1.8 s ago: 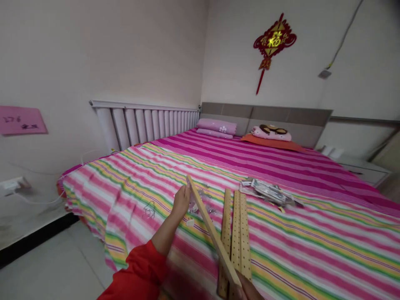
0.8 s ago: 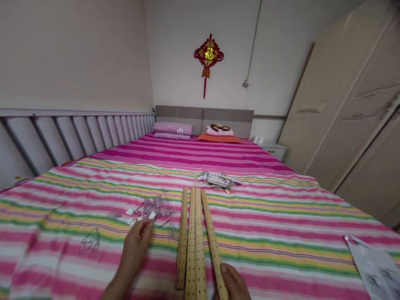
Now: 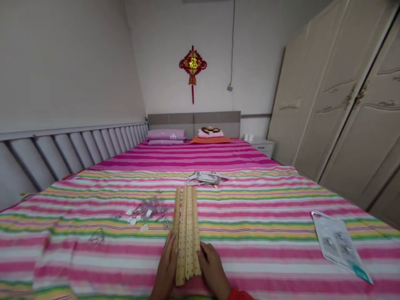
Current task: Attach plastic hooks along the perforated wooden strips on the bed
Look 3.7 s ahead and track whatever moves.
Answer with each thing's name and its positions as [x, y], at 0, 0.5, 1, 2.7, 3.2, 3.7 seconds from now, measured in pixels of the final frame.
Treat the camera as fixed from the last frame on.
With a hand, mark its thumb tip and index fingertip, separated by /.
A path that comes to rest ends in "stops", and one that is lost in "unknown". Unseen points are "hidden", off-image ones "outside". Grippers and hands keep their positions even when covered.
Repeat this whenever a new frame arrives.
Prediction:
left hand: [177, 248]/[176, 235] [177, 247]/[177, 235] [177, 248]/[174, 232] [181, 250]/[180, 239] [176, 254]/[178, 245] [187, 276]/[185, 259]
right hand: [200, 251]/[194, 243] [200, 254]/[193, 245] [200, 254]/[193, 244] [273, 286]/[272, 275] unknown

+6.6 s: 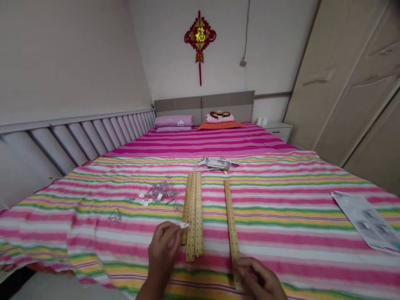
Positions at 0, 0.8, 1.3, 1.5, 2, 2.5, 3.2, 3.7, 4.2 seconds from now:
white plastic adhesive hook: [184, 226] [239, 266] [247, 265] [248, 263] [245, 268] [247, 275] [251, 273] [241, 270] [240, 270]
left hand: [176, 231]/[179, 228] [234, 256]/[231, 256] [239, 252]/[237, 252] [238, 258]/[238, 253] [243, 273]/[238, 270] [243, 269]/[244, 271] [231, 258]/[230, 260] [233, 261]/[231, 270] [240, 262]/[241, 277]
right hand: [237, 263]/[234, 265] [245, 257]/[236, 261] [250, 266]/[248, 267] [249, 264]/[249, 268] [243, 268]/[251, 274] [243, 275]/[243, 273] [252, 281]/[252, 283] [244, 272]/[243, 282] [243, 270]/[243, 287]

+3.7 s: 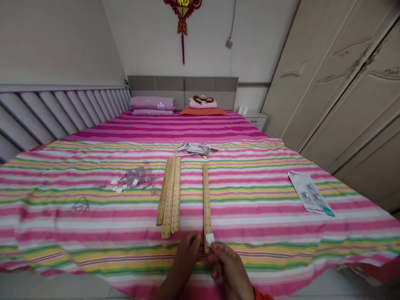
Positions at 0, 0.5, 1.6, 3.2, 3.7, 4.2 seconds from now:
perforated wooden strip: [207, 206] [207, 205] [207, 204] [206, 193] stops
white plastic adhesive hook: [209, 239] [209, 239] [210, 241] [210, 225] stops
white plastic adhesive hook: hidden hidden hidden hidden [127, 189] [136, 196]
left hand: [204, 233]/[203, 241] [210, 233]/[211, 245] [213, 233]/[209, 247] [174, 214]/[174, 216] [130, 188]/[130, 190] [133, 199]/[131, 200]

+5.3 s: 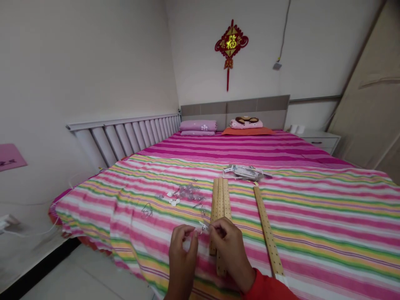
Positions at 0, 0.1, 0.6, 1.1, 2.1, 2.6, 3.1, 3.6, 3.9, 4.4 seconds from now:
white plastic adhesive hook: [201, 229] [202, 227] [193, 233] [185, 229] [215, 228] [266, 251] [286, 247] [278, 254] stops
left hand: [198, 233]/[192, 230] [199, 232]/[194, 232] [194, 227]/[190, 236] [185, 229]/[182, 231] [212, 226]/[210, 230] [264, 267]/[276, 265] [283, 239]/[279, 236] [276, 249]/[270, 245] stops
right hand: [212, 225]/[212, 234] [210, 226]/[209, 234] [201, 225]/[202, 232] [199, 224]/[197, 222] [223, 224]/[220, 225] [272, 246]/[272, 258] [289, 242]/[290, 249] [280, 247]/[284, 253] [279, 246]/[282, 253] [276, 245]/[283, 253]

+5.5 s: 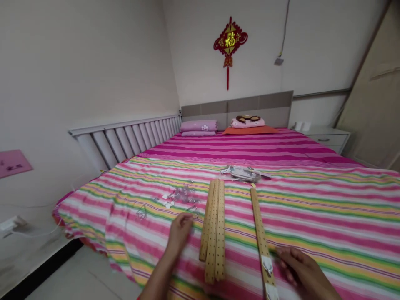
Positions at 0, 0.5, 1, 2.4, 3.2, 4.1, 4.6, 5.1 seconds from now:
white plastic adhesive hook: [168, 205] [166, 205] [165, 206] [221, 215] [271, 255] [289, 291] [293, 281] [291, 277]
right hand: [275, 246]/[281, 259] [213, 224]/[218, 227] [189, 222]/[190, 224] [222, 217]/[224, 222] [270, 251]/[274, 253] [290, 290]/[275, 270] [290, 269]/[280, 260] [287, 266]/[281, 264]

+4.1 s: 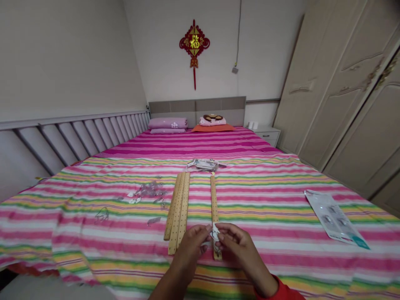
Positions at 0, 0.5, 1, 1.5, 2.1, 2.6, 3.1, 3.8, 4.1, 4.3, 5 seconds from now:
white plastic adhesive hook: [214, 232] [219, 227] [218, 226] [215, 213] [220, 213] [217, 213] [216, 211] [217, 216] [216, 215] [217, 213] [216, 210]
left hand: [212, 224]/[210, 232] [220, 223]/[217, 220] [214, 227]/[218, 226] [217, 213]/[213, 213] [220, 213]/[218, 212] [219, 217]/[217, 216] [221, 221]/[216, 215] [214, 221]/[217, 216] [219, 219]/[216, 223] [220, 217]/[218, 221] [215, 209]/[213, 208]
right hand: [219, 234]/[215, 227] [221, 222]/[219, 220] [220, 221]/[219, 222] [220, 214]/[219, 212] [219, 211]/[219, 212] [217, 214]/[217, 214] [222, 205]/[214, 212] [219, 217]/[217, 211] [220, 213]/[220, 211] [220, 210]/[221, 209] [216, 205]/[217, 207]

